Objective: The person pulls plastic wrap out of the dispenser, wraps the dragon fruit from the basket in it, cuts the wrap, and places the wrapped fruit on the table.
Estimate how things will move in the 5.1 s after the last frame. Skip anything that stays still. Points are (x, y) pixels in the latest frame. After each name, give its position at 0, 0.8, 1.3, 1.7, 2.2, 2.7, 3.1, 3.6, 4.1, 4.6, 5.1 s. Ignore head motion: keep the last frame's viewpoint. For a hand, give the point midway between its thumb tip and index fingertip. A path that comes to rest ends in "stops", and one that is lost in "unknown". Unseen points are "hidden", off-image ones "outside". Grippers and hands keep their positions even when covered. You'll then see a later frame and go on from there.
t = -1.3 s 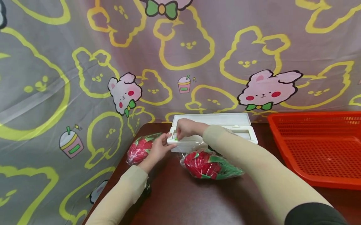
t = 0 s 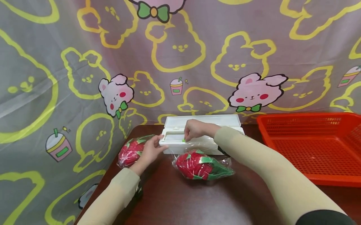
green slide cutter: (184, 141) (197, 141) (197, 141) (196, 141) (201, 141) (216, 141) (221, 141) (222, 141) (235, 141) (237, 141) (240, 141)
right hand: (187, 141) (201, 142) (198, 142) (199, 142) (202, 143) (218, 142) (222, 143) (224, 142) (235, 142) (238, 143) (242, 142)

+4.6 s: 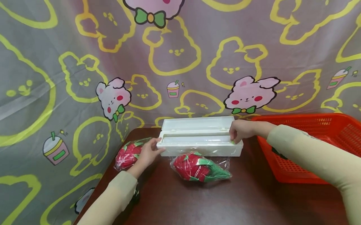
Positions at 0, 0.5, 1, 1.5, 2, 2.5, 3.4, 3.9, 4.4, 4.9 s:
sheet of clear plastic wrap: (200, 159) (200, 159) (200, 159) (200, 159) (199, 159) (199, 159) (199, 160) (197, 161) (197, 164) (197, 166)
left hand: (164, 144) (163, 144) (163, 144) (166, 146) (165, 147) (166, 147) (168, 152) (170, 155) (176, 160) (182, 169)
right hand: (234, 143) (238, 143) (235, 142) (232, 146) (233, 145) (233, 146) (230, 151) (220, 160) (209, 163) (203, 171)

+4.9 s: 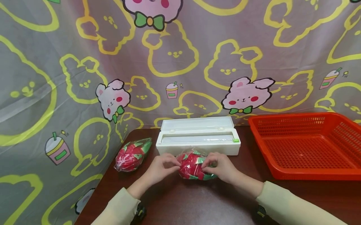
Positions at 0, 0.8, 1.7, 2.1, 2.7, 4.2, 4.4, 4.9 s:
left hand: (181, 168) (180, 156) (193, 158) (194, 159) (194, 158) (174, 165) stops
right hand: (201, 170) (204, 157) (198, 160) (198, 160) (201, 163) (204, 161) stops

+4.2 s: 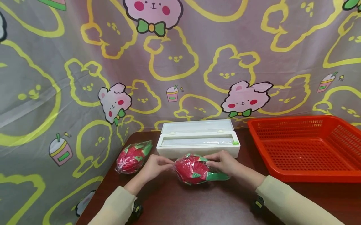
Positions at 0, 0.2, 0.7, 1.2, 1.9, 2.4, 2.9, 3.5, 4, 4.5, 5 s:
left hand: (174, 166) (175, 168) (175, 166) (184, 164) stops
right hand: (204, 163) (204, 162) (204, 162) (204, 159) (202, 157) (203, 160) (207, 161) (215, 171) (218, 173) (221, 176) (221, 171)

